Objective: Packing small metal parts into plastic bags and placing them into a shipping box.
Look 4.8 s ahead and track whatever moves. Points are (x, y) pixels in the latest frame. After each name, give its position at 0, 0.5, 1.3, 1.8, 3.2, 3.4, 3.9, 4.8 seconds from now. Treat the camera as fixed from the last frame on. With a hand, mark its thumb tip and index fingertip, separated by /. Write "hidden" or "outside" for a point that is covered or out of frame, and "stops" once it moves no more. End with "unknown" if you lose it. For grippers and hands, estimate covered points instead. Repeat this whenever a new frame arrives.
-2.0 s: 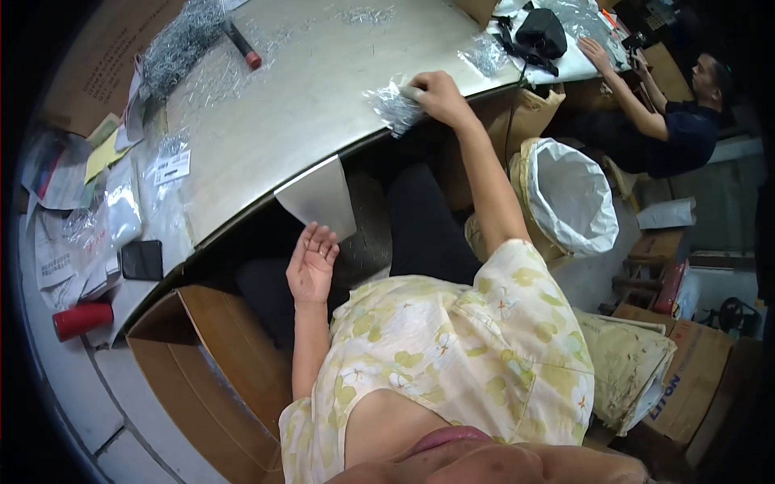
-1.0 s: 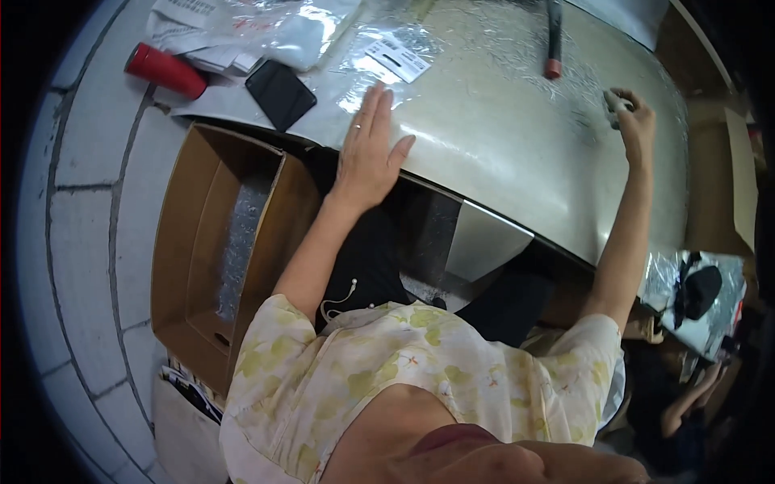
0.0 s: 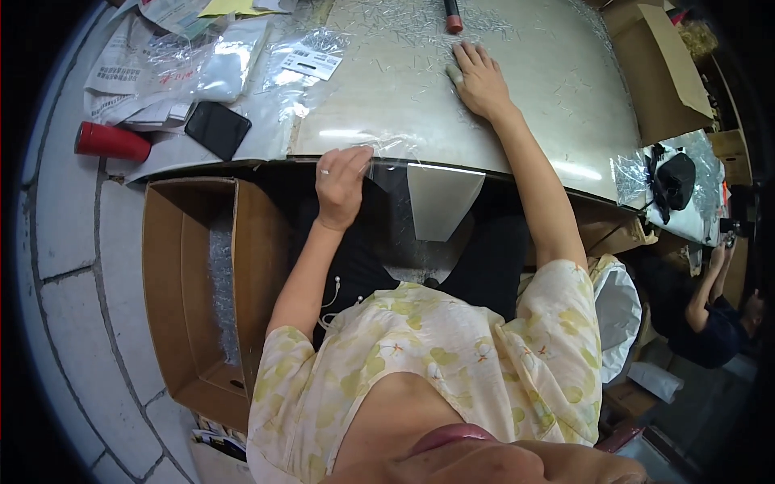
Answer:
small clear plastic bag: (385, 155) (418, 198) (425, 246) (431, 240) (435, 244) (432, 242) (431, 245) (433, 238)
left hand: (364, 163)/(369, 149) (414, 193)/(412, 190) (416, 235)/(409, 225) (401, 200)/(435, 212) (428, 257)/(436, 239) (422, 257)/(433, 240) (418, 259)/(430, 241) (432, 248)/(437, 230)
right hand: (449, 68)/(459, 46) (423, 193)/(428, 177) (504, 142)/(504, 133) (446, 146)/(448, 120) (405, 86)/(403, 58) (452, 109)/(449, 95) (436, 178)/(426, 154) (447, 203)/(444, 174)

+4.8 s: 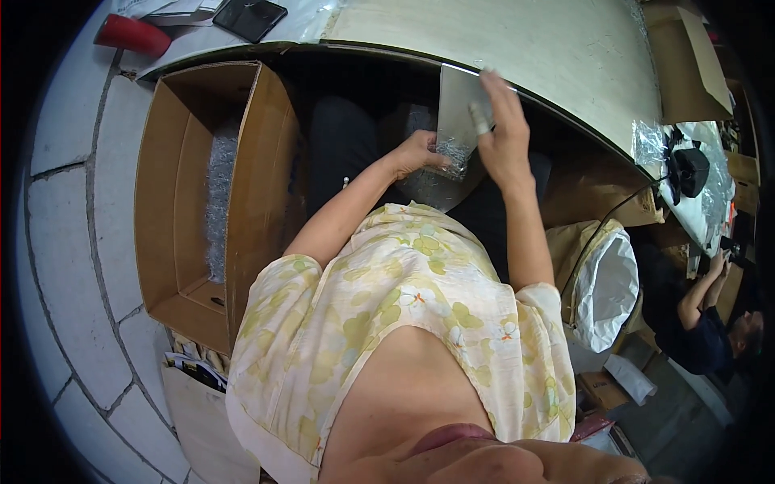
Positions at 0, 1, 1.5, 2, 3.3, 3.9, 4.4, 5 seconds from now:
clear plastic bags of metal hooks: (648, 145) (648, 145) (648, 145) (648, 145) (639, 133) (641, 134) (639, 123) (617, 76)
small clear plastic bag: (451, 157) (443, 163) (454, 134) (552, 99) hidden hidden hidden hidden
left hand: (448, 166)/(456, 150) (449, 134)/(458, 152) (455, 148)/(462, 127) (445, 141)/(456, 141) (624, 140)/(628, 108) (628, 144)/(629, 108) (629, 137)/(633, 107) (205, 209)/(205, 194)
right hand: (476, 109)/(479, 78) (474, 152)/(476, 127) (473, 136)/(479, 118) (577, 93)/(578, 95) (650, 138)/(649, 141) (650, 112)/(641, 120) (632, 130)/(638, 122) (618, 79)/(624, 68)

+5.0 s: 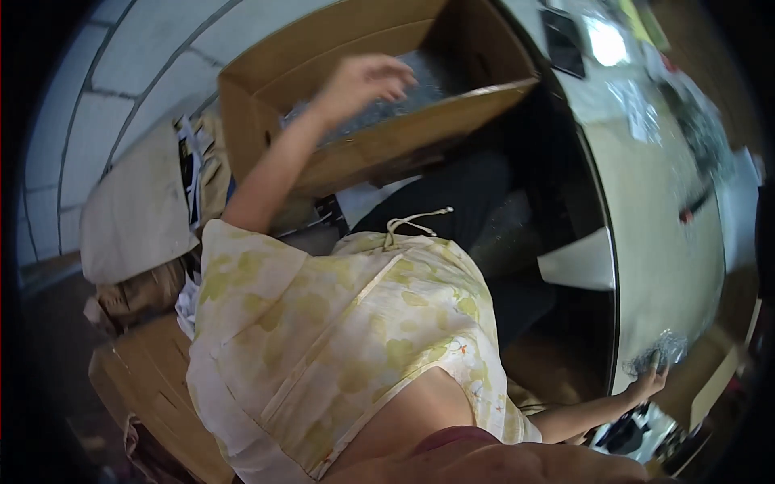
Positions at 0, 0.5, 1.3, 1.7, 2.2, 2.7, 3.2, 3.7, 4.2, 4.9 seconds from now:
clear plastic bags of metal hooks: (658, 353) (525, 42) (489, 38) (475, 65) (479, 71) (455, 109) (458, 116) hidden hidden hidden
metal scraper with red handle: (695, 206) (695, 206) (695, 206) (695, 206) (695, 206) (695, 206) (695, 206) (695, 206) (695, 206) (688, 227)
tangled clump of metal hooks: (705, 139) (705, 139) (705, 139) (705, 139) (705, 139) (705, 139) (705, 139) (705, 139) (705, 139) (708, 156)
left hand: (400, 86)/(412, 78) (372, 66)/(373, 65) (446, 130)/(450, 122) (460, 123)/(459, 115) (457, 135)/(457, 128) (440, 147)/(449, 131) (441, 150)/(450, 134) (443, 146)/(458, 127) (421, 87)/(436, 77) (689, 97)/(695, 80)
right hand: (655, 355)/(664, 353) (541, 59)/(547, 47) (501, 57)/(508, 46) (490, 73)/(486, 62) (492, 76)/(484, 65) (461, 114)/(460, 111) (452, 123)/(455, 119) (453, 52)/(451, 44) (602, 211)/(610, 201) (687, 232)/(691, 228)

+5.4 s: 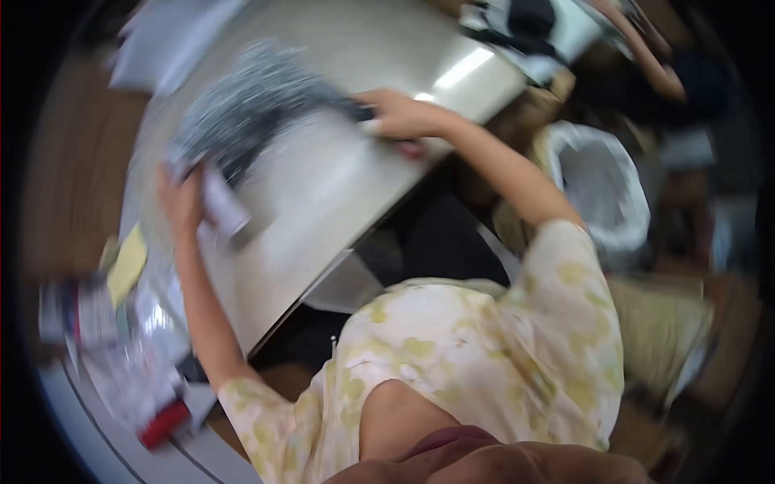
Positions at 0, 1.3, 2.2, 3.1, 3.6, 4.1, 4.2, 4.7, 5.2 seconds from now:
metal scraper with red handle: (361, 114) (389, 171) (300, 19) (286, 15) (266, 41) (153, 62) (147, 85) (181, 128) (183, 156)
folded printed paper: (216, 200) (247, 195) (130, 109) (139, 120) (117, 122) (70, 171) (83, 177) (146, 188) (125, 211)
tangled clump of metal hooks: (248, 106) (289, 124) outside (189, 50) (190, 34) (110, 114) (100, 128) (141, 132) (142, 145)
left hand: (195, 163)/(168, 162) (269, 184)/(208, 162) unknown
right hand: (372, 132)/(350, 120) (401, 199)/(390, 181) (302, 36)/(300, 20) (288, 28)/(293, 24) (270, 51)/(277, 45) (134, 45)/(140, 47) (130, 74)/(137, 74) (178, 131)/(189, 126) (273, 121)/(269, 114)

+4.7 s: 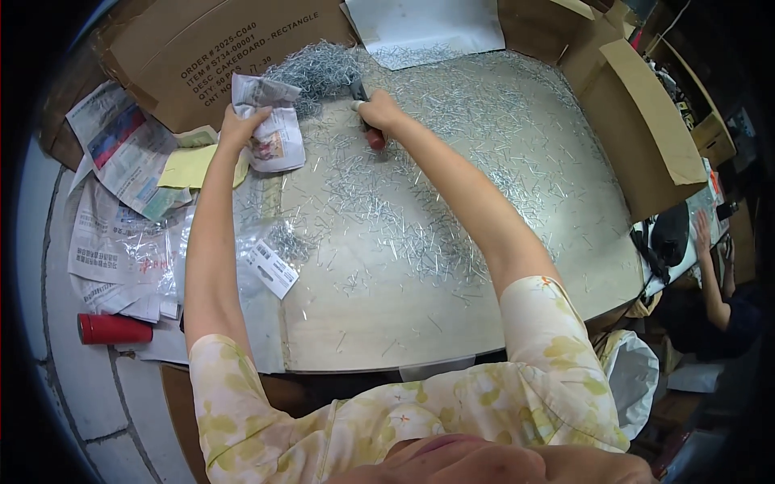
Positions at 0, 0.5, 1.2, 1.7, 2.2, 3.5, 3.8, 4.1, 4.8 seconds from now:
small clear plastic bag: hidden hidden hidden (272, 354) (347, 325) (421, 417) (434, 405) (431, 398) (430, 392)
metal scraper with red handle: (364, 109) (363, 143) stops
folded printed paper: (271, 123) (252, 126) (248, 131) stops
left hand: (267, 112)/(246, 106) (267, 163)/(251, 140) outside (297, 372)/(278, 348) (346, 352)/(338, 339) (411, 413)/(408, 411) (421, 391)/(412, 385) (419, 383)/(410, 358) (379, 362)/(418, 379)
right hand: (351, 106)/(362, 111) (460, 186)/(457, 176) (517, 353)/(512, 345) (494, 370)/(488, 363) (463, 391)/(460, 381) (441, 416)/(436, 409) (460, 396)/(454, 389) (523, 290)/(528, 267) (446, 363)/(441, 338)

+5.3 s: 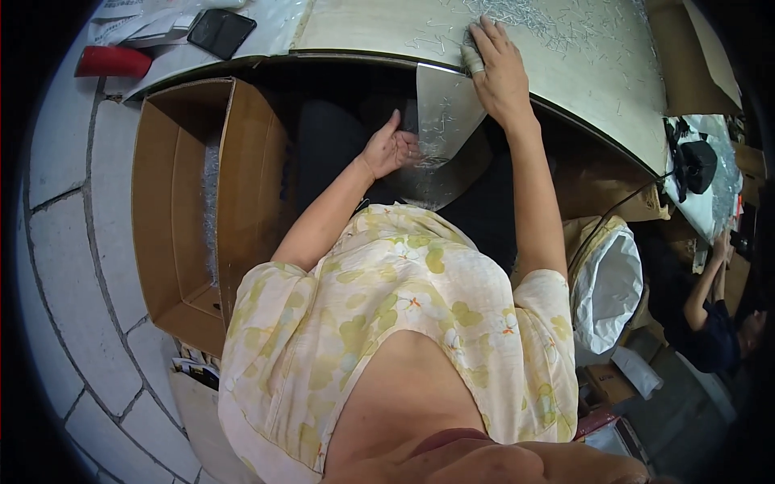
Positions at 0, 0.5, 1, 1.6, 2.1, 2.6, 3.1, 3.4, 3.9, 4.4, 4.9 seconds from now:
small clear plastic bag: (429, 165) (434, 166) (439, 161) (433, 161) (433, 165) (433, 171) (426, 192) (438, 163) (438, 129) (442, 131) (446, 129)
left hand: (395, 112)/(433, 139) (404, 112)/(446, 137) (428, 161)/(448, 150) (432, 170)/(438, 152) (428, 177)/(440, 157) (429, 176)/(438, 158) (429, 169)/(441, 180) (432, 135)/(449, 147) (426, 128)/(435, 112) (433, 131)/(439, 119) (434, 130)/(440, 114)
right hand: (469, 48)/(469, 25) (485, 61)/(479, 41) (501, 125)/(487, 101) (448, 156)/(438, 146) (441, 91)/(430, 61) (446, 169)/(432, 150) (455, 154)/(447, 137) (453, 164)/(451, 140) (461, 117)/(465, 114) (451, 94)/(450, 90) (460, 112)/(464, 106)

